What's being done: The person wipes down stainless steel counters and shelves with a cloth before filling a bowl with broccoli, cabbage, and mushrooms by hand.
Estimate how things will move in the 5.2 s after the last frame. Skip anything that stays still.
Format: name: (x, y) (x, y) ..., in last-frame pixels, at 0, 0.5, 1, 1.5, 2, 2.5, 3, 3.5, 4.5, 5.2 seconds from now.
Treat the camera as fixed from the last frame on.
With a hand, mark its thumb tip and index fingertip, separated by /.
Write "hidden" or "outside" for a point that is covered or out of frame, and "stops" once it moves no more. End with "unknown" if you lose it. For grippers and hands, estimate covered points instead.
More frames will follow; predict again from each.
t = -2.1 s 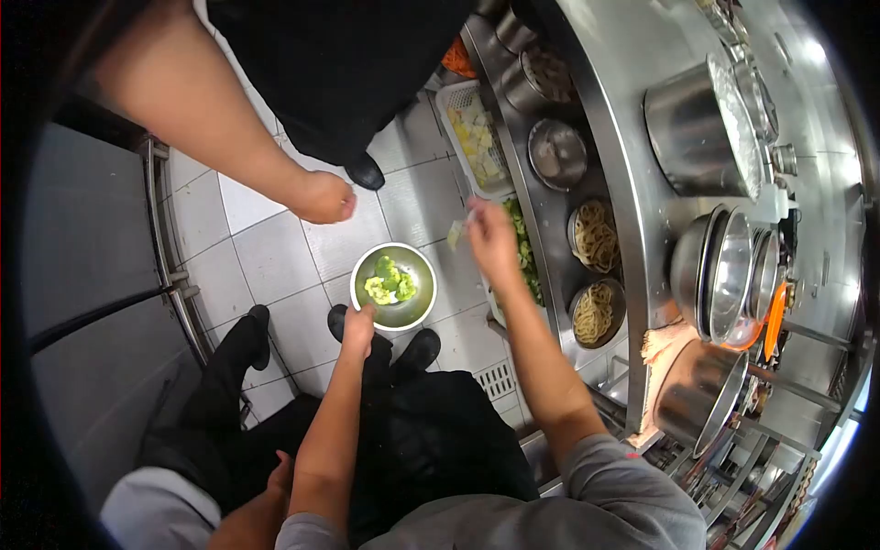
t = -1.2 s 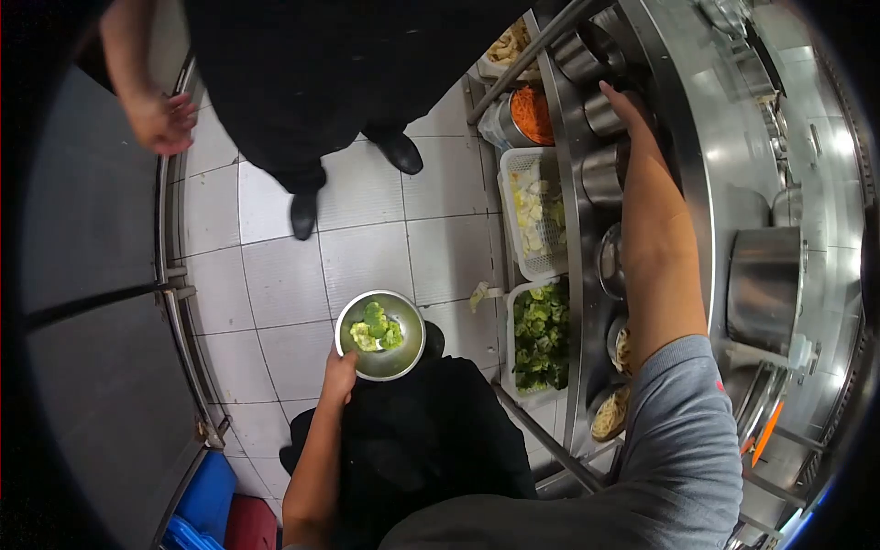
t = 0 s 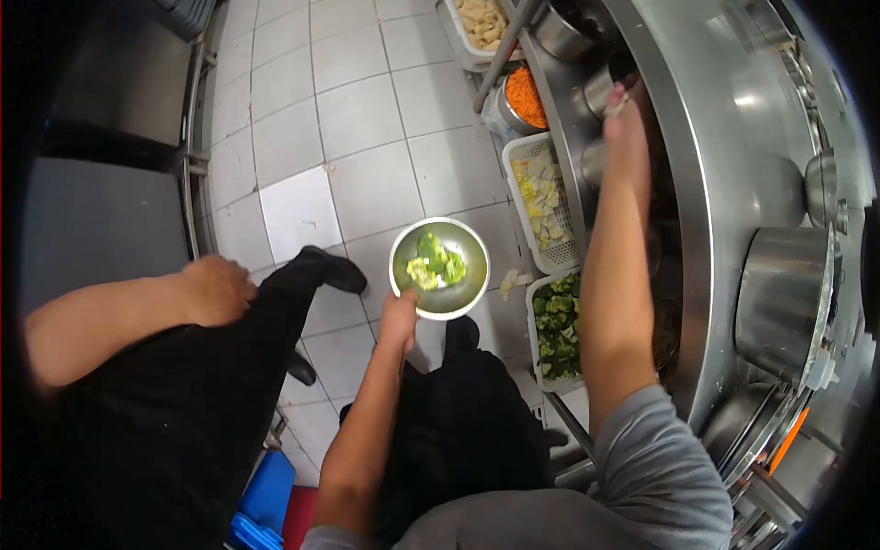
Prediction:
steel bowl of mixed vegetables: (439, 268) (446, 260) (449, 268) (427, 264) (436, 247) (471, 224) (477, 220) (470, 223) (451, 217) (403, 213)
small handful of white mushroom pieces: (617, 102) (455, 239) (458, 245) (439, 247) (449, 236) (484, 216) hidden hidden hidden hidden
handful of chopped cabbage: hidden hidden hidden hidden (543, 203) (555, 212) (477, 234) (474, 226) (448, 221) (405, 217)
left hand: (416, 295)/(419, 287) (419, 287)/(421, 274) (422, 301)/(420, 282) (399, 289)/(403, 279) (412, 258)/(415, 250) (446, 231)/(454, 222) (455, 231)/(463, 224) (447, 233)/(457, 228) (424, 227)/(433, 216) (384, 234)/(394, 219)
right hand: (636, 74)/(628, 75) (510, 219)/(503, 221) (461, 278)/(471, 263) (649, 87)/(667, 77) (531, 207)/(550, 189) (545, 201)/(554, 193) (474, 231)/(475, 208) (534, 231)/(539, 216) (499, 227)/(502, 219) (513, 262)/(517, 244)

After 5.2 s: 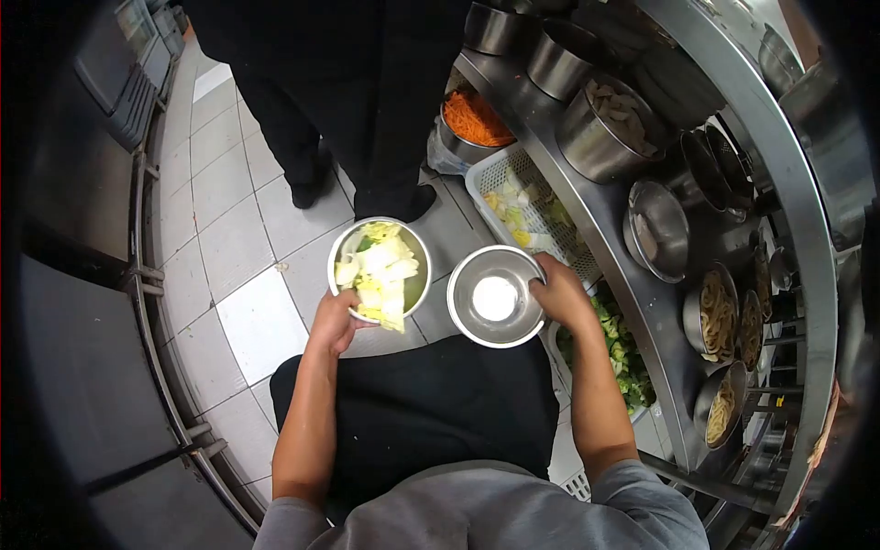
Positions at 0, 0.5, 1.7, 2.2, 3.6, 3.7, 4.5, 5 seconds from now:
steel bowl of mixed vegetables: (378, 269) (438, 278) (445, 285) (450, 284) (410, 305) (393, 313) (378, 315) (384, 315)
steel bowl for mushroom slices: (498, 296) (433, 297) (440, 300) (453, 297) (409, 324) (394, 332) (380, 333) (386, 323)
handful of chopped cabbage: (381, 274) (444, 242) (456, 246) hidden (410, 261) (390, 270) (371, 272) hidden
long white mushroom slices: hidden hidden (606, 105) (498, 248) (420, 338) (406, 345) (392, 344) (401, 337)
left hand: (361, 300)/(369, 283) (410, 287)/(422, 284) (417, 288)/(431, 286) (423, 290)/(435, 290) (377, 317)/(394, 312) (363, 327)/(380, 322) (349, 335)/(365, 326) (358, 327)/(374, 317)
right hand: (529, 281)/(525, 261) (543, 228)/(547, 202) (612, 116)/(614, 96) (510, 261)/(490, 241) (537, 54)/(561, 24) (534, 59)/(550, 49) (539, 42)/(557, 46) (524, 6)/(535, 34)

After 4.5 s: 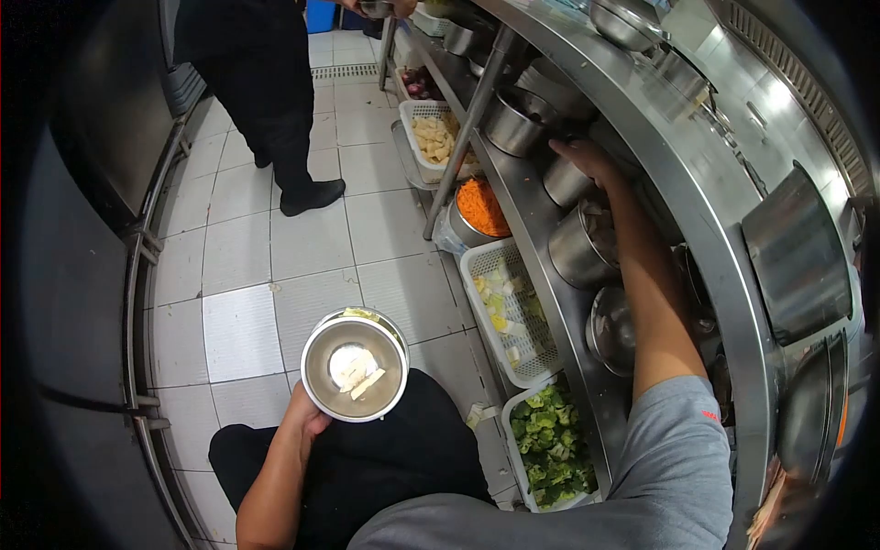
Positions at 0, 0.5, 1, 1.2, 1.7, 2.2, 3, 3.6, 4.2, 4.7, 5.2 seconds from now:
steel bowl of mixed vegetables: (357, 353) (363, 354) hidden hidden hidden hidden (356, 331) (314, 310) (267, 283) (292, 258) (285, 268)
steel bowl for mushroom slices: (355, 368) (362, 362) (360, 351) (356, 349) (351, 348) (350, 347) (359, 345) (358, 314) hidden hidden hidden
empty steel bowl: hidden hidden hidden hidden hidden hidden hidden (341, 341) (257, 294) (276, 280) (274, 291)
handful of chopped cabbage: (362, 315) hidden hidden hidden hidden hidden (355, 292) (312, 266) (265, 236) (293, 236) (279, 249)
long white mushroom slices: (363, 381) (373, 377) (362, 361) (365, 364) (359, 361) (357, 362) (366, 349) (361, 328) hidden hidden hidden
handful of white mushroom chunks: hidden (557, 153) (342, 351) (348, 359) (340, 355) (340, 355) (346, 344) (341, 328) hidden hidden hidden
left hand: (328, 362)/(343, 359) (338, 357)/(354, 354) (333, 357)/(350, 353) (328, 353)/(344, 349) (328, 349)/(342, 342) (331, 348)/(344, 340) (332, 339)/(346, 335) (324, 334)/(340, 335) (239, 285)/(256, 285) (262, 269)/(277, 270) (260, 284)/(271, 284)
right hand: (552, 151)/(567, 155) (539, 125)/(543, 150) (367, 333)/(349, 321) (377, 339)/(374, 327) (485, 259)/(484, 248) (613, 158)/(622, 157) (374, 322)/(374, 305) (380, 281)/(379, 279) (322, 254)/(332, 250) (400, 160)/(399, 157) (428, 145)/(439, 144)

